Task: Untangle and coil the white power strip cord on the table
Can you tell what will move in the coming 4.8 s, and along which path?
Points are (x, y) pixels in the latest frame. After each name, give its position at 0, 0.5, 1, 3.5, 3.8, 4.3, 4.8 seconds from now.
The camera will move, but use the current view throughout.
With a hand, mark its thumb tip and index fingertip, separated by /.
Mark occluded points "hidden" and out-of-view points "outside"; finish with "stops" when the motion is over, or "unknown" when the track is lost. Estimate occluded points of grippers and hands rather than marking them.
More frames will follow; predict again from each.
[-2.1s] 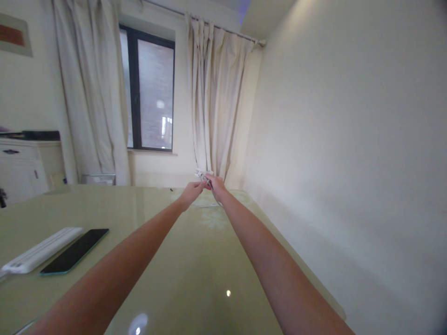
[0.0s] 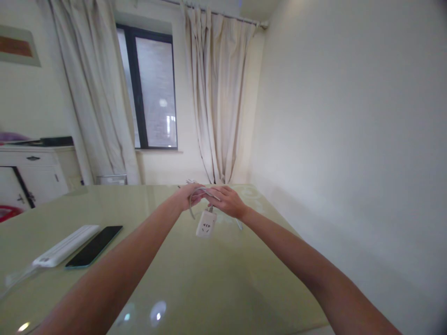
white power strip with cord: (207, 210) (215, 196) (201, 189) (194, 206) (203, 204) (193, 207) (210, 211)
right hand: (209, 202)/(204, 199) (262, 183)/(257, 192) (253, 157)/(251, 159) (205, 198)/(201, 199) (204, 190)/(210, 190) (200, 189)/(203, 176) (215, 192)/(211, 195)

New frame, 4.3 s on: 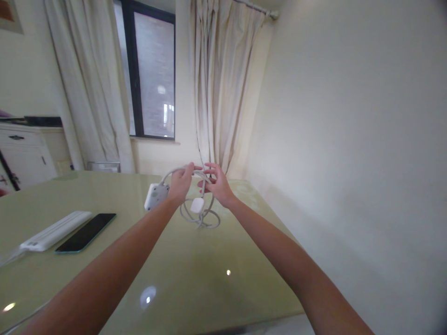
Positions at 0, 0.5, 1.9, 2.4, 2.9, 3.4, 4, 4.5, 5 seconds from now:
white power strip with cord: (190, 199) (206, 204) (206, 208) (205, 214) (174, 199) (159, 201) (159, 200) (184, 207) (196, 213)
left hand: (194, 162)/(199, 173) (190, 165)/(190, 174) (195, 212)/(197, 208) (208, 236)/(207, 225) (172, 207)/(174, 208) (162, 212)/(156, 204) (165, 212)/(162, 206) (178, 208)/(179, 215) (193, 215)/(192, 221)
right hand: (198, 182)/(201, 169) (213, 186)/(208, 189) (221, 200)/(219, 202) (209, 213)/(208, 209) (199, 222)/(200, 215) (200, 227)/(198, 220) (203, 222)/(200, 221) (198, 216)/(202, 210) (215, 209)/(216, 203)

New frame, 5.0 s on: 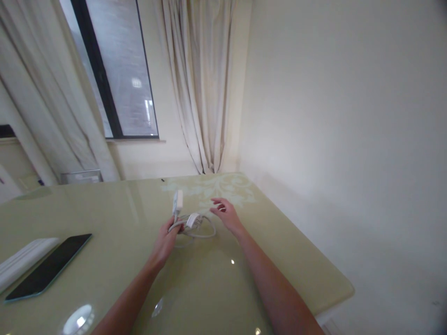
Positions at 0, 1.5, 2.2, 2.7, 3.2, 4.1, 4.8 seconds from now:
white power strip with cord: (187, 220) (201, 226) (207, 231) (200, 236) (205, 237) (203, 240) (192, 243)
left hand: (184, 222)/(184, 229) (170, 217)/(172, 222) (165, 223)/(160, 220) (193, 230)/(191, 224) (189, 243)/(188, 250) (189, 226)/(192, 238) (184, 228)/(193, 224)
right hand: (210, 210)/(210, 203) (236, 192)/(236, 196) (213, 225)/(218, 221) (208, 207)/(209, 210) (212, 207)/(215, 209) unknown

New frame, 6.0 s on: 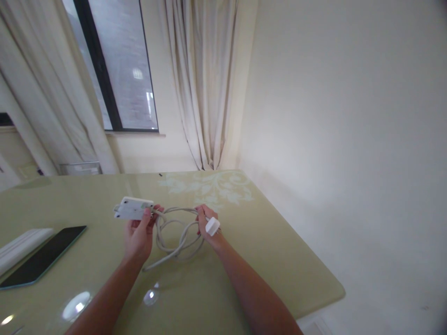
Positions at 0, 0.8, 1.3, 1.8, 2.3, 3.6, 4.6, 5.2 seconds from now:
white power strip with cord: (170, 228) (168, 235) (179, 228) (200, 205) (201, 210) (189, 208) (196, 199) (200, 201)
left hand: (151, 208)/(149, 208) (113, 208)/(120, 206) (113, 210)/(103, 212) (151, 212)/(142, 210) (175, 251)/(178, 227) (199, 188)/(200, 193) (222, 200)/(217, 208) unknown
right hand: (197, 206)/(193, 213) (199, 209)/(196, 218) (241, 191)/(232, 198) (254, 192)/(251, 192) (247, 193)/(240, 202) unknown

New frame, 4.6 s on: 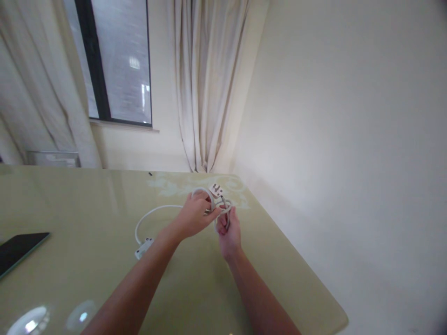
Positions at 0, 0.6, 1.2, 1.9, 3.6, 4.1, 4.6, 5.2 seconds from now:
white power strip with cord: (191, 206) (195, 208) (199, 208) (202, 213) (181, 220) (176, 207) (188, 205) (204, 208)
right hand: (233, 205)/(222, 212) (227, 206)/(224, 220) (231, 207)/(224, 218) (235, 209)/(226, 209) (192, 211)/(190, 213) (189, 217)/(191, 220) (190, 186)/(192, 192) (223, 171)/(219, 178)

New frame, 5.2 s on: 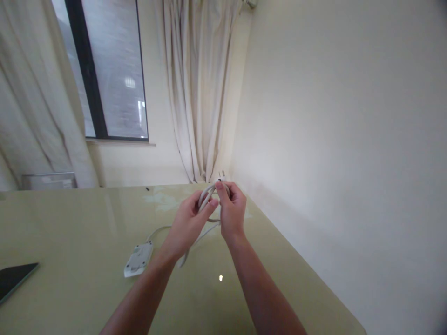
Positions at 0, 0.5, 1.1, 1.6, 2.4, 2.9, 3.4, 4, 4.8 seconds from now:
white power strip with cord: (200, 221) (209, 213) (200, 223) (203, 221) (169, 230) (190, 217) (177, 228) (175, 220) (173, 211)
left hand: (215, 197)/(212, 205) (192, 192)/(191, 203) (162, 200)/(163, 199) (180, 204)/(179, 201) (170, 176)/(162, 183) (186, 188)/(188, 198) (176, 184)/(178, 173) (172, 174)/(181, 175) (144, 169)/(152, 167)
right hand: (218, 181)/(215, 189) (247, 174)/(244, 185) (249, 177)/(244, 177) (247, 174)/(243, 172) (189, 208)/(188, 211) (221, 182)/(219, 176) (192, 201)/(196, 189) (174, 227)/(176, 230) (177, 214)/(178, 223)

